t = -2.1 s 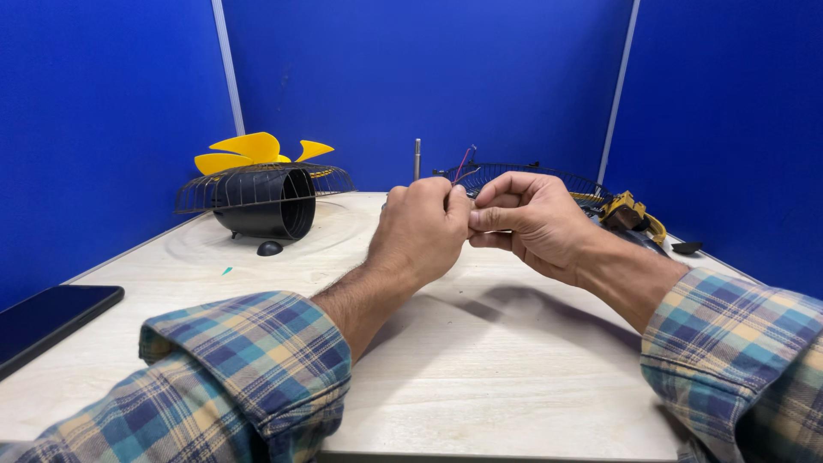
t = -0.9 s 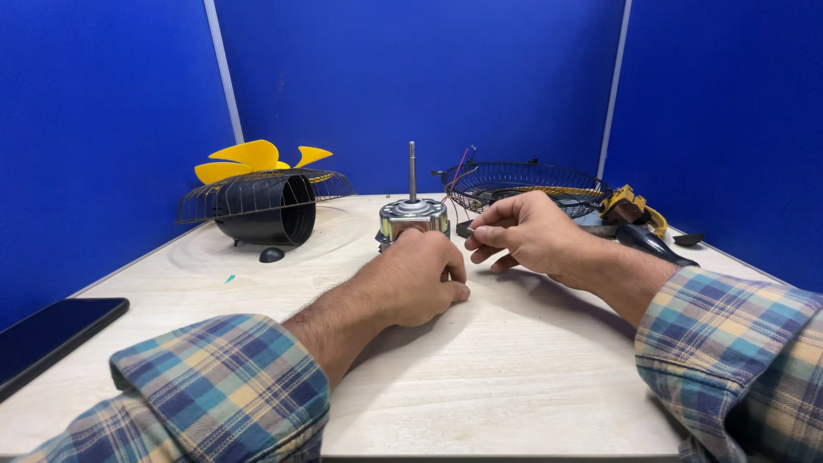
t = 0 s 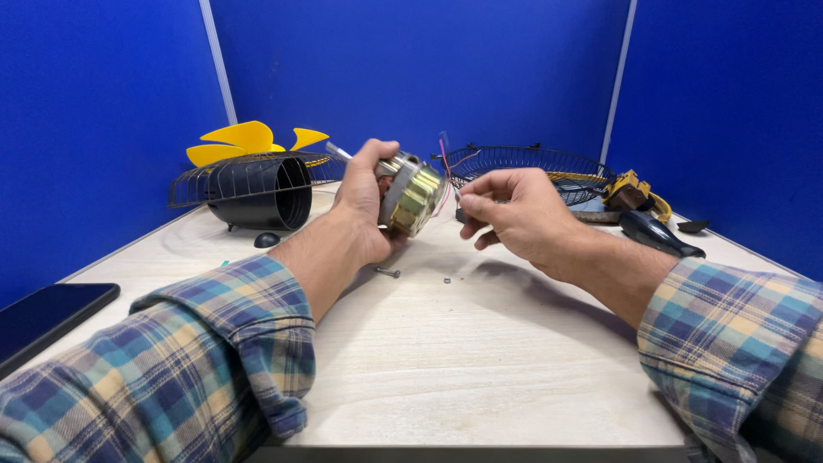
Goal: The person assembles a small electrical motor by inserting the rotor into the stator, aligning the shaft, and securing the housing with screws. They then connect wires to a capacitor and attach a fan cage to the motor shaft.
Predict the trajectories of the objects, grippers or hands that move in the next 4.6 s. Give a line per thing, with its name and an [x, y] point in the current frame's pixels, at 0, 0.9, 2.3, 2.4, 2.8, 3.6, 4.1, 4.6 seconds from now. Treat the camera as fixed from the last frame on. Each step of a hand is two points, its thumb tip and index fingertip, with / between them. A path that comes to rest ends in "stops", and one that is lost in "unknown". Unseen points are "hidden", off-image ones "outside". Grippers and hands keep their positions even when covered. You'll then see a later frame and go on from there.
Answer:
metal fan motor with shaft and wires: [408, 193] [437, 207] [424, 227] [420, 225] [417, 228] [435, 210] [425, 205] [421, 203]
small silver bolt: [457, 193] [438, 170] hidden hidden hidden hidden hidden hidden
left hand: [393, 148]/[403, 173] [412, 153]/[447, 183] [450, 190]/[422, 207] [450, 191]/[424, 209] [390, 185]/[386, 188] [438, 223]/[434, 240] [436, 236]/[428, 235] [433, 248]/[430, 237]
right hand: [462, 198]/[455, 206] [446, 172]/[445, 166] [462, 212]/[453, 219] [473, 206]/[459, 219] [457, 222]/[454, 234] [451, 222]/[452, 240] [450, 222]/[451, 240] [450, 219]/[452, 233]

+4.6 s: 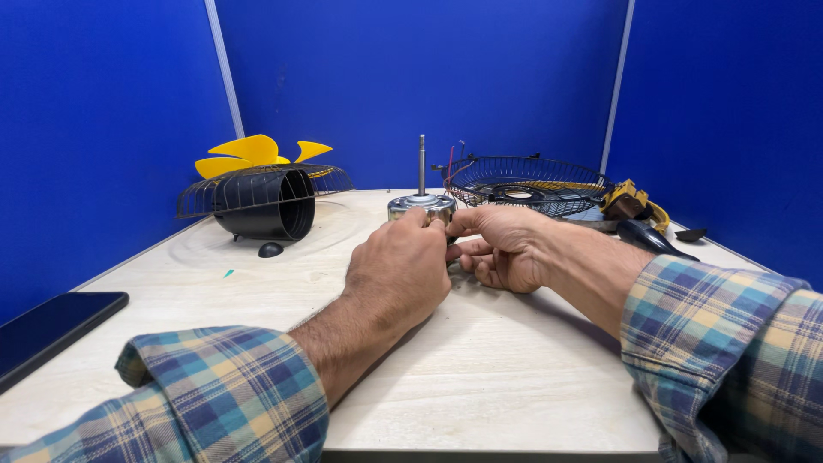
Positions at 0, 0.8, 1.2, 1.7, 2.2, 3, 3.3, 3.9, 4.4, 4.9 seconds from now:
metal fan motor with shaft and wires: [422, 213] [430, 222] [432, 225] [433, 226] [431, 225] [432, 225] [423, 234] stops
left hand: [434, 258]/[431, 246] [427, 233]/[431, 239] [426, 224]/[420, 228] [425, 229]/[415, 226] [428, 230]/[416, 231] [428, 235]/[413, 225] [369, 207]/[364, 195] [354, 242]/[364, 235] [399, 249]/[407, 255] [402, 246]/[412, 248]
right hand: [451, 228]/[454, 242] [448, 232]/[450, 243] [447, 234]/[448, 244] [445, 234]/[448, 248] [446, 235]/[450, 245] [447, 234]/[448, 245] [455, 232]/[457, 242] [438, 225]/[436, 231] [429, 230]/[430, 261] [438, 226]/[434, 247]

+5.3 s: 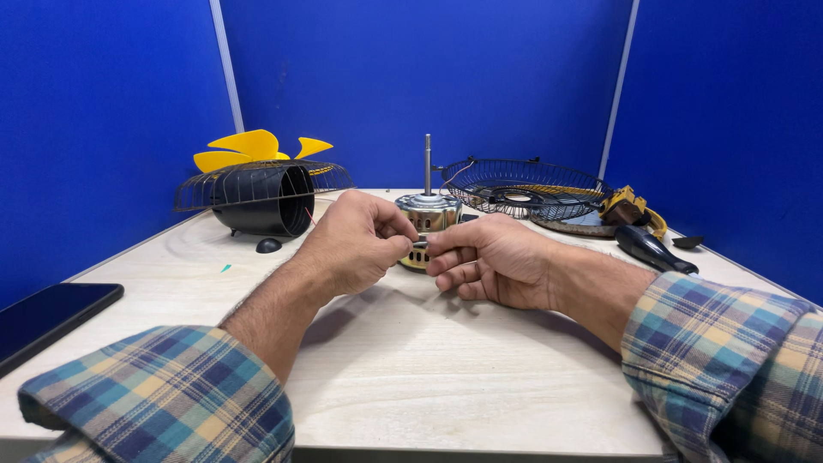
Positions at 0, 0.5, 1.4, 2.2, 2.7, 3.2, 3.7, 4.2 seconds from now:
left hand: [400, 244]/[410, 248] [390, 252]/[402, 251] [383, 263]/[391, 269] [399, 244]/[397, 248] [387, 227]/[394, 242] [391, 236]/[393, 246] [391, 232]/[399, 231] [392, 213]/[399, 232]
right hand: [435, 236]/[429, 250] [431, 246]/[434, 243] [454, 238]/[457, 239] [457, 241]/[462, 244] [460, 240]/[463, 242] [461, 240]/[464, 241] [459, 238]/[463, 237] [483, 215]/[477, 214]

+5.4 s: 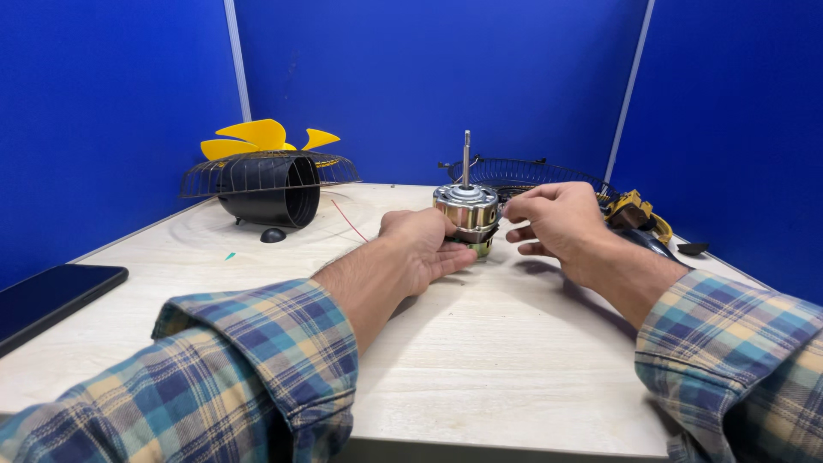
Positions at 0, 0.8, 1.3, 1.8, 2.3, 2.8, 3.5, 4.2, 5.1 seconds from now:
left hand: [450, 226]/[452, 229] [447, 261]/[433, 243] [448, 260]/[438, 241] [457, 239]/[432, 229] [442, 228]/[444, 230] [431, 212]/[435, 224] [469, 206]/[467, 221] [463, 213]/[466, 222] [463, 208]/[468, 220]
right hand: [507, 211]/[505, 215] [489, 218]/[495, 222] [475, 216]/[483, 224] [477, 219]/[484, 228] [477, 221]/[485, 229] [475, 228]/[479, 231] [481, 221]/[484, 217] [473, 220]/[477, 219] [481, 229]/[482, 223]

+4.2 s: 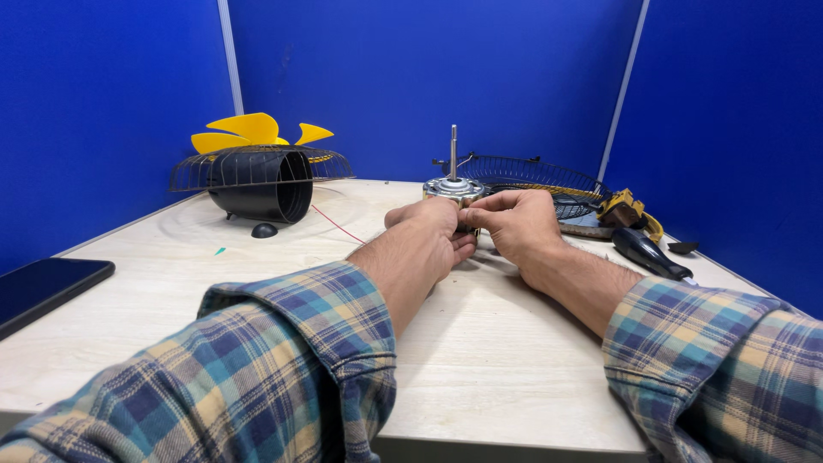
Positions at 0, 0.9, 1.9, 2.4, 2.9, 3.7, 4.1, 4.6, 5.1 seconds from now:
right hand: [464, 215]/[468, 215] [472, 224]/[473, 219] stops

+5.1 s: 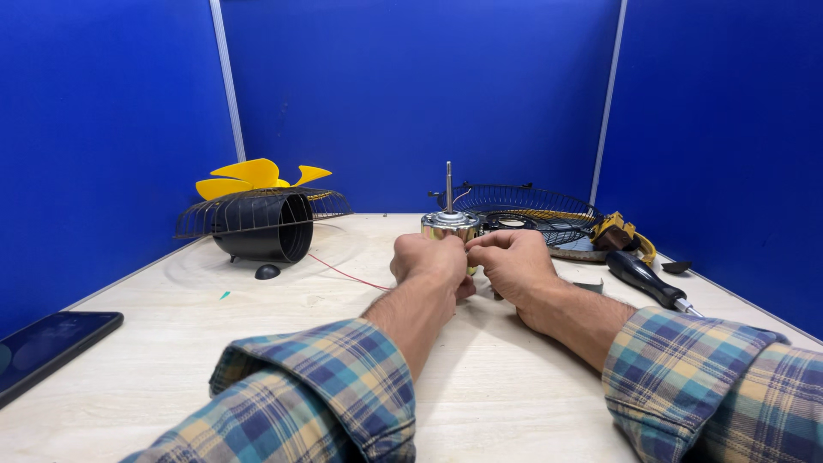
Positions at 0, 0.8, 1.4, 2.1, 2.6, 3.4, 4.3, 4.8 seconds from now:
metal fan motor with shaft and wires: [453, 234] [448, 248] [449, 245] [420, 236] [406, 229] [408, 227] [414, 232] [415, 234]
black-handled screwdriver: [648, 282] [622, 269] [604, 260] [506, 215] [498, 207] [474, 206] [487, 209] [488, 215]
left hand: [456, 242]/[457, 249] [468, 227]/[434, 221] [470, 264]/[432, 213] [419, 211]/[385, 215] [378, 208]/[374, 214] [364, 218]/[373, 218] [381, 224]/[389, 218] [381, 225]/[390, 217]
right hand: [472, 257]/[465, 254] [553, 244]/[566, 237] [594, 218]/[591, 209] [540, 182]/[533, 196] [533, 175]/[531, 185] [495, 186]/[507, 190] [511, 215]/[519, 194] [514, 210]/[523, 189]

